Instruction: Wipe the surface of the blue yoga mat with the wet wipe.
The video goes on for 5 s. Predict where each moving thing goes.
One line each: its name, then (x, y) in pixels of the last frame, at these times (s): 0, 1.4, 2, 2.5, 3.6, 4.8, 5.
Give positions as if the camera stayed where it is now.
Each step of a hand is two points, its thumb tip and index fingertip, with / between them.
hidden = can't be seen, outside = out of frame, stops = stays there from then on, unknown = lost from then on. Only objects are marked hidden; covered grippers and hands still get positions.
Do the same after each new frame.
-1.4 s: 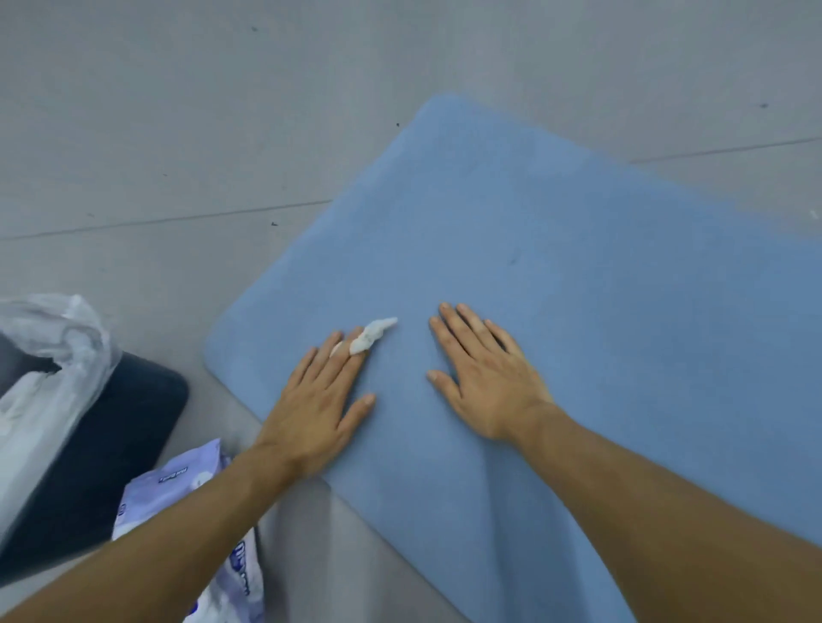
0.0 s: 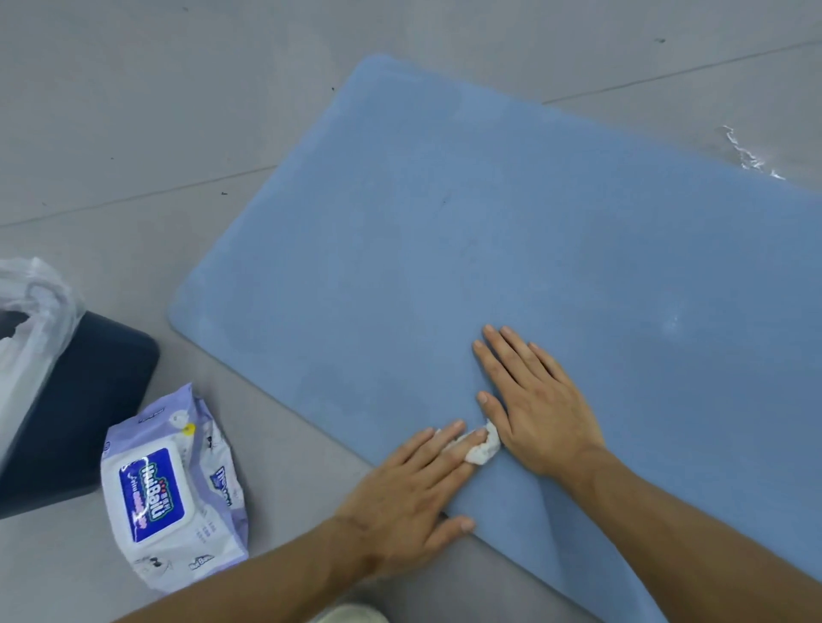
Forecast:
white wet wipe: (480, 446) (314, 341) (459, 428) (456, 367) (478, 392) (356, 223) (391, 267)
left hand: (470, 512)/(475, 440) (332, 392)/(311, 345) (428, 482)/(448, 422) (446, 440)/(453, 375) (448, 444)/(467, 385) (358, 255)/(343, 228) (385, 319)/(382, 273)
right hand: (487, 389)/(487, 340) (495, 391)/(503, 341) (499, 388)/(504, 342) (503, 387)/(507, 340) stops

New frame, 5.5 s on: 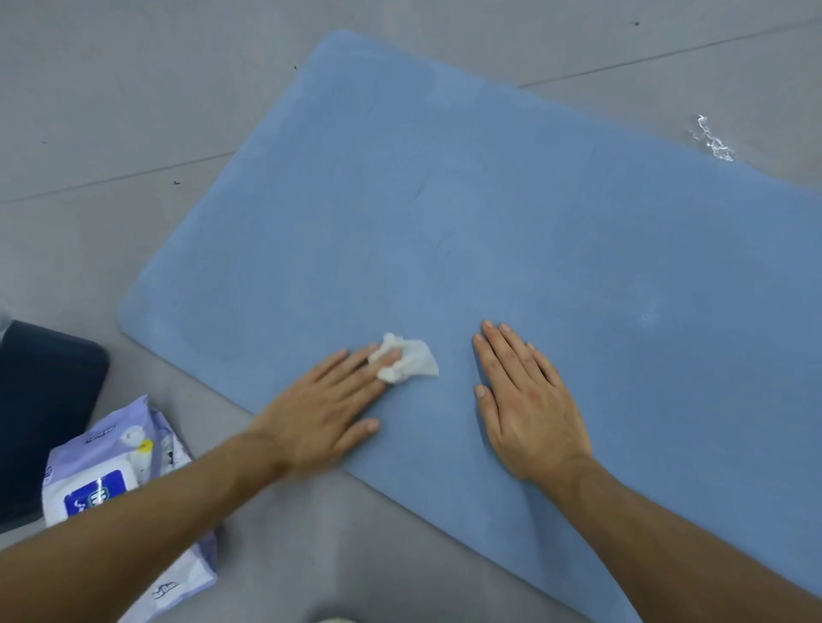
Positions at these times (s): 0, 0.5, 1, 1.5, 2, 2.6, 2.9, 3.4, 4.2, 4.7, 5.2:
white wet wipe: (403, 360) (379, 336) (384, 366) (287, 287) (460, 480) (349, 233) (439, 351) (447, 396) (455, 326) (485, 477) (496, 372)
left hand: (377, 418)/(390, 365) (370, 406)/(375, 344) (362, 433)/(373, 373) (310, 349)/(295, 294) (430, 574)/(446, 487) (358, 288)/(346, 241) (427, 435)/(435, 364) (408, 459)/(432, 396) (447, 421)/(458, 342) (452, 553)/(480, 485) (490, 378)/(492, 340)
right hand: (487, 383)/(486, 337) (487, 384)/(487, 336) (488, 384)/(487, 337) (488, 383)/(487, 336) (487, 384)/(488, 337) (487, 383)/(487, 337) (486, 383)/(486, 336) (489, 383)/(487, 336) (486, 383)/(488, 334) (490, 382)/(479, 343) (505, 360)/(488, 370)

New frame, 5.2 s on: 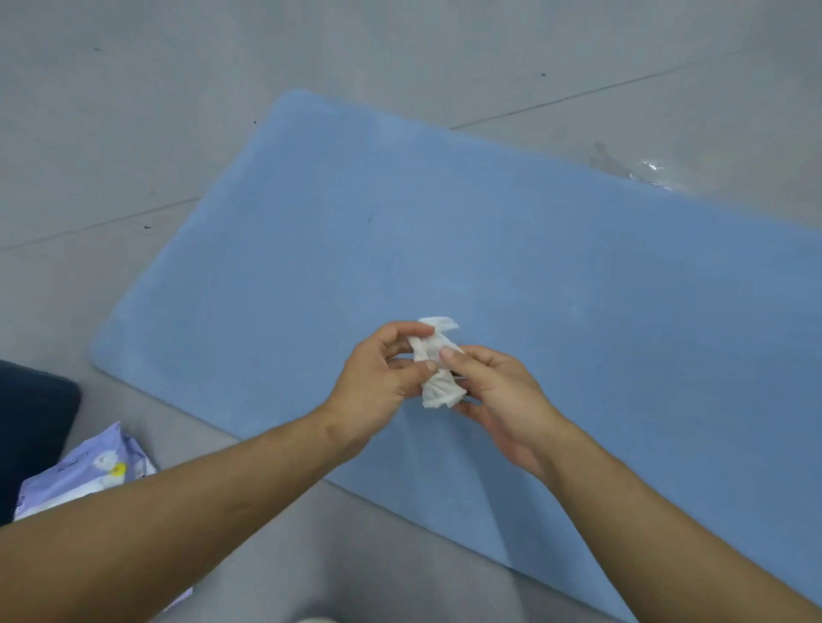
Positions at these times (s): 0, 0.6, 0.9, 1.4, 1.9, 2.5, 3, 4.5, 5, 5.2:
white wet wipe: (437, 362) (462, 359) (474, 360) (488, 381) (495, 379) (505, 337) (449, 339) (470, 241) (451, 288) (448, 371)
left hand: (432, 368)/(432, 336) (454, 333)/(462, 352) (459, 363)/(456, 355) (472, 370)/(471, 369) (434, 348)/(440, 342) (383, 312)/(381, 276) stops
right hand: (442, 351)/(431, 361) (474, 358)/(473, 356) (515, 353)/(511, 345) (498, 378)/(524, 328) (521, 362)/(503, 349) (486, 381)/(505, 339) (434, 405)/(451, 344) (466, 274)/(476, 237) (445, 341)/(448, 297) (454, 436)/(440, 378)

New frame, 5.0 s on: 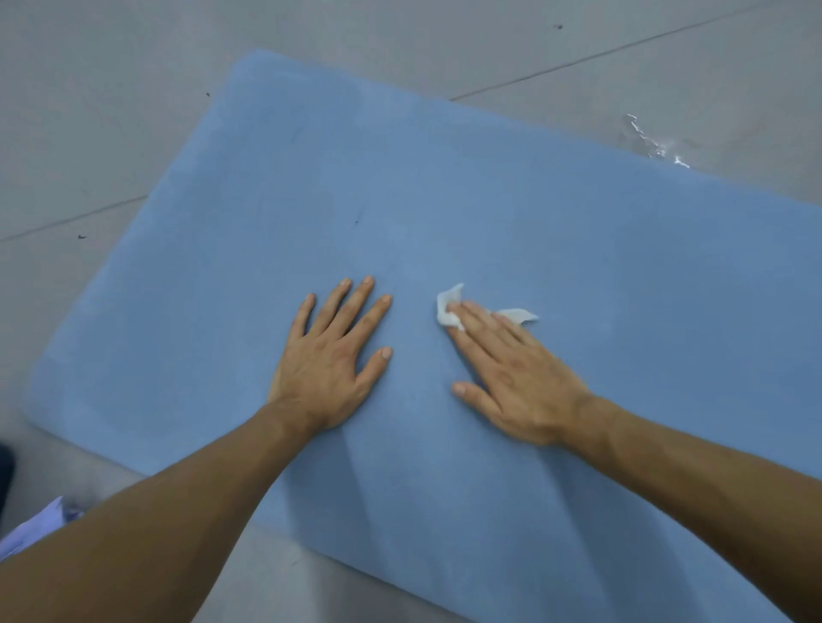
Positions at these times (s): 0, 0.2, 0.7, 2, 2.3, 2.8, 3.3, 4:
white wet wipe: (460, 310) (460, 413) (574, 281) (544, 396) (464, 574) (576, 381) (498, 521) (601, 368)
left hand: (381, 347)/(380, 295) (380, 346)/(379, 294) (385, 347)/(389, 300) (468, 406)/(486, 361) stops
right hand: (455, 378)/(456, 319) (471, 496)/(450, 420) (571, 329)/(577, 281) (547, 482)/(543, 412) outside/(484, 591) (597, 429)/(584, 368) outside/(498, 543) (579, 434)/(587, 371)

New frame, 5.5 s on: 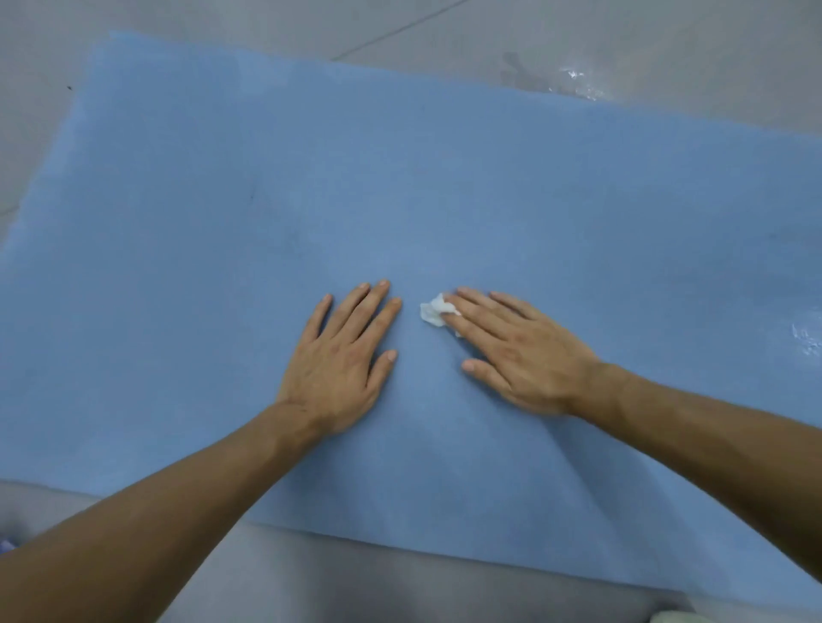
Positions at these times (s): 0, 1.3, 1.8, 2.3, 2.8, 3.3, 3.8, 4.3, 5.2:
white wet wipe: (439, 311) (485, 148) (472, 178) (478, 117) (481, 166) (504, 136) (532, 140) (539, 148) (562, 122)
left hand: (388, 348)/(389, 300) (416, 182)/(415, 142) stops
right hand: (463, 358)/(450, 307) (488, 184)/(491, 149) (484, 211)/(477, 178) (473, 171)/(473, 134) (499, 210)/(486, 169) (504, 190)/(501, 152) (538, 177)/(538, 146) (534, 205)/(531, 167) (552, 173)/(556, 135)

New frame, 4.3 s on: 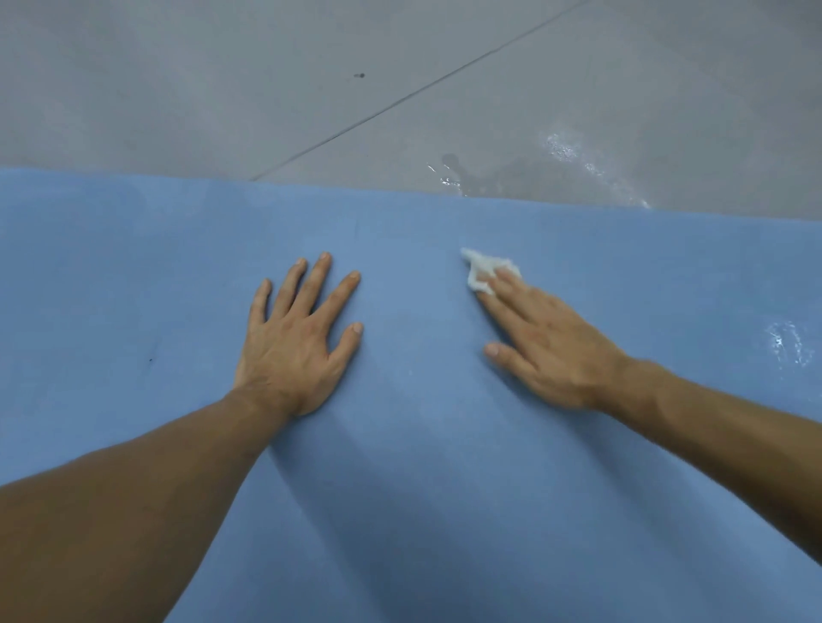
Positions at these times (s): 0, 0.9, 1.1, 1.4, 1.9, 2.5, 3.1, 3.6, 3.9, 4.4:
white wet wipe: (488, 271) (510, 242) (486, 359) (512, 384) (550, 396) (619, 357) (564, 503) (742, 478) (627, 588) (783, 470)
left hand: (351, 323)/(347, 271) (355, 323)/(349, 271) (357, 323)/(350, 272) (358, 318)/(358, 274) (468, 403)/(465, 349) (491, 424)/(482, 368) (492, 423)/(487, 365) (506, 436)/(497, 377) (542, 489)/(538, 426) (508, 584)/(525, 503)
right hand: (489, 342)/(483, 286) (505, 302)/(507, 249) (496, 441)/(486, 374) (532, 467)/(523, 395) (539, 493)/(535, 414) (609, 418)/(625, 352) (539, 614)/(553, 519) (708, 573)/(694, 463) outside/(604, 609) (793, 558)/(763, 458)

